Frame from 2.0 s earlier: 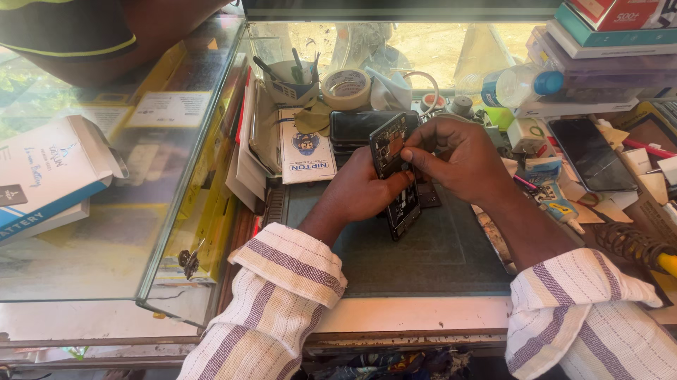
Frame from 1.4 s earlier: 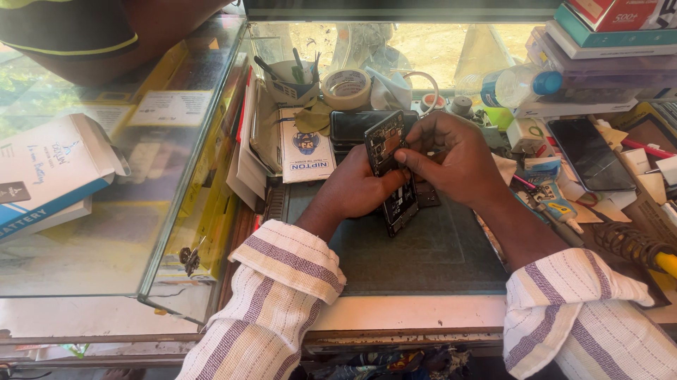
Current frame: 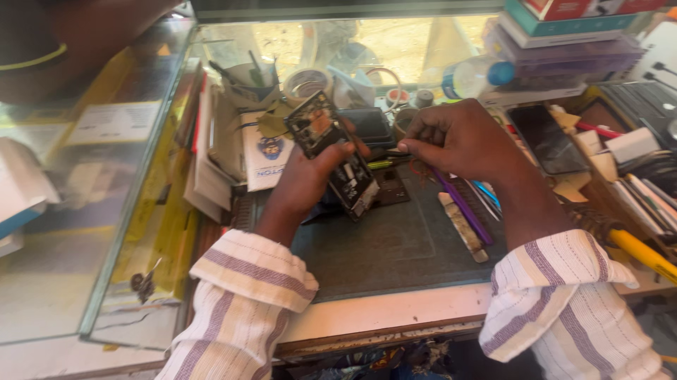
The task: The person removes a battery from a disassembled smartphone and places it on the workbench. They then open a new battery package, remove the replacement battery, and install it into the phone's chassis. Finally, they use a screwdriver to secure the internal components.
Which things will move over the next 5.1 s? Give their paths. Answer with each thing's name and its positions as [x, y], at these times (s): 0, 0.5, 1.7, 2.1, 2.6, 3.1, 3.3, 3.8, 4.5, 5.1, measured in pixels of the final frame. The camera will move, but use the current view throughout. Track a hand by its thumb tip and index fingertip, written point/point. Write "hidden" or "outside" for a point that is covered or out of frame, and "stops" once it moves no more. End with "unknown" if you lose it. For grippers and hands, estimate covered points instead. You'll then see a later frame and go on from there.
opened smartphone chassis: [332, 154] [327, 139] [336, 145] [345, 156] [338, 154] [347, 157] [350, 157] [358, 166] [356, 165] [365, 216]
black phone battery: [344, 169] [344, 148] [353, 155] [358, 169] [354, 164] [361, 168] [365, 169] [373, 180] [381, 176] [428, 110]
flat metal pry tool with taped handle: [462, 226] [468, 227] [412, 125] [401, 145] [416, 113] [429, 111] [423, 121] [414, 119] [424, 119] [515, 75]
left hand: [346, 147]/[350, 129] [330, 149]/[332, 106] [335, 158]/[346, 110] [347, 166]/[359, 122] [336, 165]/[350, 116] [347, 166]/[358, 122] [349, 168]/[357, 122] [356, 176]/[369, 131] [359, 177]/[369, 136] [387, 191]/[390, 187]
right hand: [405, 149]/[411, 145] [446, 210]/[471, 200] [393, 140]/[403, 141] [387, 159]/[389, 152] [400, 124]/[398, 141] [408, 117]/[401, 110] [397, 130]/[394, 122] [400, 127]/[389, 129] [408, 117]/[394, 139] [446, 90]/[480, 101]

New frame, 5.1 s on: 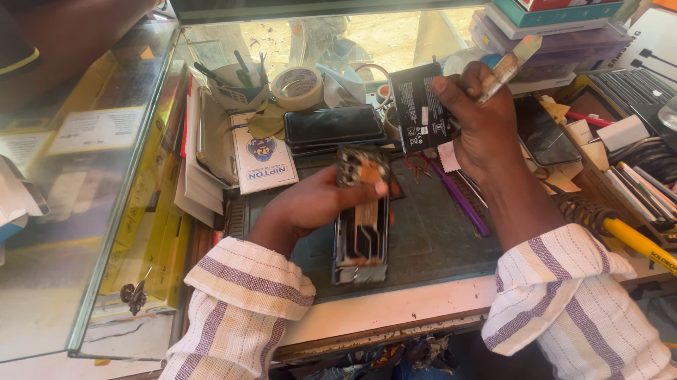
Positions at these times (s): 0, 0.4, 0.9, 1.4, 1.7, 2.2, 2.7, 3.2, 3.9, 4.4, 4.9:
opened smartphone chassis: [361, 216] [359, 241] [377, 239] [386, 257] stops
black phone battery: [421, 107] [408, 123] [412, 124] [400, 143] [379, 151] [375, 162] [364, 159] [360, 155] [375, 159] [380, 152] [381, 155]
flat metal pry tool with taped handle: [507, 69] [486, 74] [487, 75] [463, 87] [446, 96] [454, 98] [444, 98] [446, 193] [439, 187] stops
blue and white battery carton: [17, 198] [17, 198] [17, 198] [17, 198] [17, 198] [17, 198] [17, 198] [17, 198] [17, 198] [17, 198] outside
left hand: [382, 191]/[386, 186] [384, 237]/[375, 208] [396, 224]/[410, 205] [390, 204]/[373, 196] [375, 148]/[375, 149] [374, 157]/[373, 148] [363, 151]/[363, 140] [356, 141]/[354, 130] [363, 142]/[337, 107] [17, 230]/outside outside
right hand: [438, 86]/[473, 96] [420, 99]/[458, 104] [422, 97]/[461, 104] [403, 119]/[447, 118] [391, 134]/[431, 129] [395, 131]/[435, 127] [405, 116]/[435, 134] [423, 179]/[452, 191] [388, 130]/[383, 129] [391, 127]/[390, 128] [392, 131]/[392, 131]

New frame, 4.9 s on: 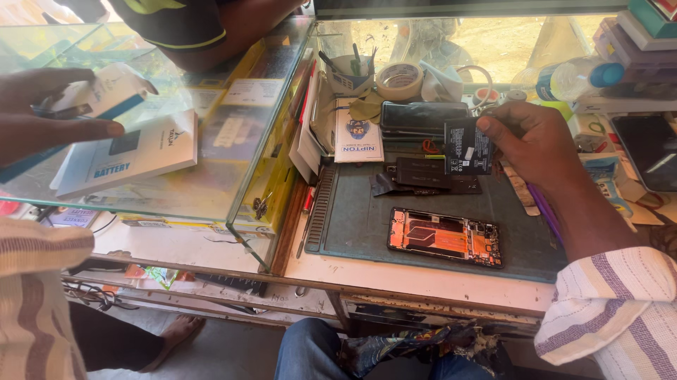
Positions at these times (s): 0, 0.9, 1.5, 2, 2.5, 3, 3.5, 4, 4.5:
black phone battery: [468, 147] [470, 147] [489, 146] [488, 192] [498, 154] [495, 146] [483, 152] [500, 155] [490, 134]
white inner battery box: [132, 154] [143, 129] [379, 163] [422, 168] [430, 243] stops
translucent white battery sleeve: [66, 172] [66, 172] [66, 172] [66, 172] [66, 172] [66, 172] [456, 135] [455, 83] [462, 107]
blue and white battery carton: [72, 116] [114, 136] [114, 136] [114, 136] [114, 136] [114, 136] [114, 136] [114, 136] hidden
left hand: [119, 138]/[91, 84] [167, 146]/[163, 87] [357, 154]/[401, 112] [406, 145]/[406, 134] [434, 197]/[409, 161] [354, 157]/[294, 102] [392, 129]/[367, 134] [418, 97]/[410, 94] [442, 130]/[428, 127]
right hand: [483, 125]/[483, 127] [486, 125]/[483, 126] [510, 108]/[487, 115] [492, 151]/[471, 157] [510, 117]/[495, 122] [510, 110]/[493, 115] [501, 138]/[490, 105] [521, 140]/[515, 120] [510, 122]/[503, 108]

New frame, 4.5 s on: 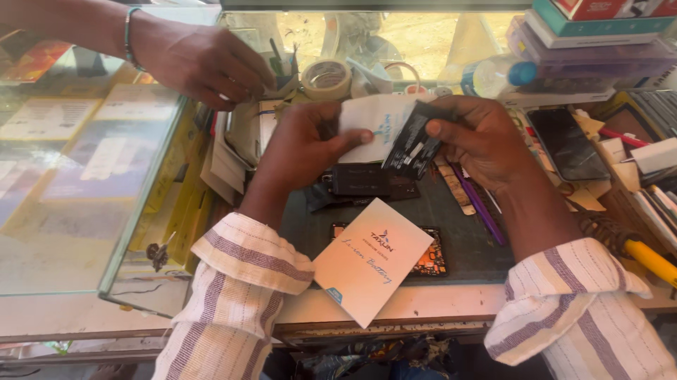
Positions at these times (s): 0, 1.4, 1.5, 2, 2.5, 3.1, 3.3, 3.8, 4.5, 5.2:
black phone battery: [416, 140] [421, 110] [417, 112] [413, 124] [407, 126] [390, 126] [393, 127] [386, 124] hidden hidden
white inner battery box: [372, 262] [372, 262] [372, 262] [372, 262] [372, 262] [372, 262] [372, 262] [372, 262] [372, 262] [390, 272]
translucent white battery sleeve: [379, 127] [363, 153] [361, 150] [354, 158] [360, 160] [361, 163] [360, 163] [362, 165] [365, 161] [449, 92]
left hand: [366, 141]/[352, 137] [365, 149]/[362, 118] [362, 143]/[359, 114] [358, 139]/[357, 119] [375, 152]/[370, 143] [373, 141]/[371, 136] [371, 138]/[370, 133] [373, 139]/[374, 132] [366, 127]/[368, 124] [416, 310]/[380, 226]
right hand: [434, 127]/[426, 112] [446, 106]/[450, 93] [441, 109]/[448, 96] [429, 121]/[435, 108] [420, 122]/[429, 107] [399, 135]/[411, 121] [397, 157]/[409, 126] [396, 144]/[404, 115] [402, 135]/[414, 116] [461, 88]/[465, 76]

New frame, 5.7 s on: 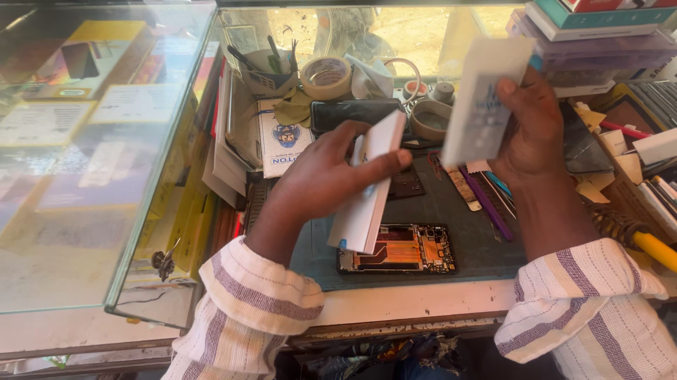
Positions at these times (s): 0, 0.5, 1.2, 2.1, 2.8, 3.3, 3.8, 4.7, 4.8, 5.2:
white inner battery box: [369, 183] [370, 168] [371, 154] [388, 156] [390, 156] [394, 165] [383, 171] [414, 111] [409, 114] [404, 126]
translucent white battery sleeve: [486, 101] [422, 179] [449, 105] [395, 163] [393, 166] [402, 176] [401, 182] hidden hidden hidden
left hand: [412, 159]/[365, 129] [361, 112]/[351, 123] [356, 111]/[321, 110] [352, 106]/[338, 97] [353, 105]/[341, 98] [375, 118]/[349, 107] [393, 135]/[347, 121] [397, 161]/[353, 116] [252, 117]/[200, 75] outside
right hand: [507, 84]/[487, 74] [430, 171]/[400, 154] [458, 88]/[460, 84] [393, 148]/[407, 137] [407, 125]/[402, 117] [396, 139]/[404, 121] [411, 121]/[395, 132] [441, 96]/[432, 76] [435, 101]/[430, 82] [429, 113]/[426, 91]

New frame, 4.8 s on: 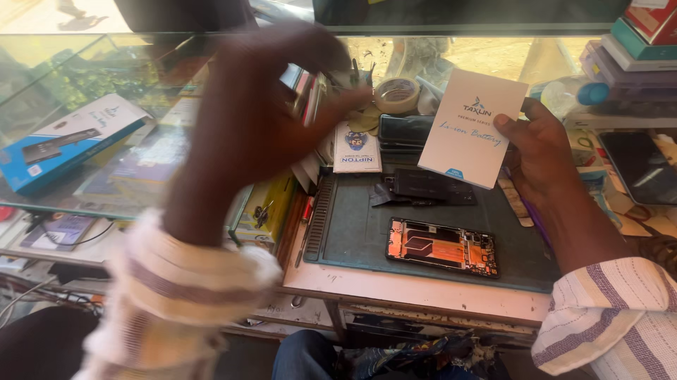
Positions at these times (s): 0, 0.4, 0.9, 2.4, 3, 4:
white inner battery box: [473, 129] [467, 139] [476, 122] [464, 120] [445, 137] [416, 172]
blue and white battery carton: [72, 142] [111, 135] [404, 294] [397, 204] [402, 203] [407, 209]
left hand: [356, 106]/[328, 79] [161, 141]/[133, 107] [385, 303]/[387, 269] [376, 122]/[382, 143] [380, 127]/[386, 141] [396, 149]/[385, 149]
right hand: [499, 119]/[497, 104] [492, 129]/[492, 112] [509, 115]/[505, 97] [479, 141]/[533, 91] [458, 167]/[465, 117] [440, 194]/[430, 177]

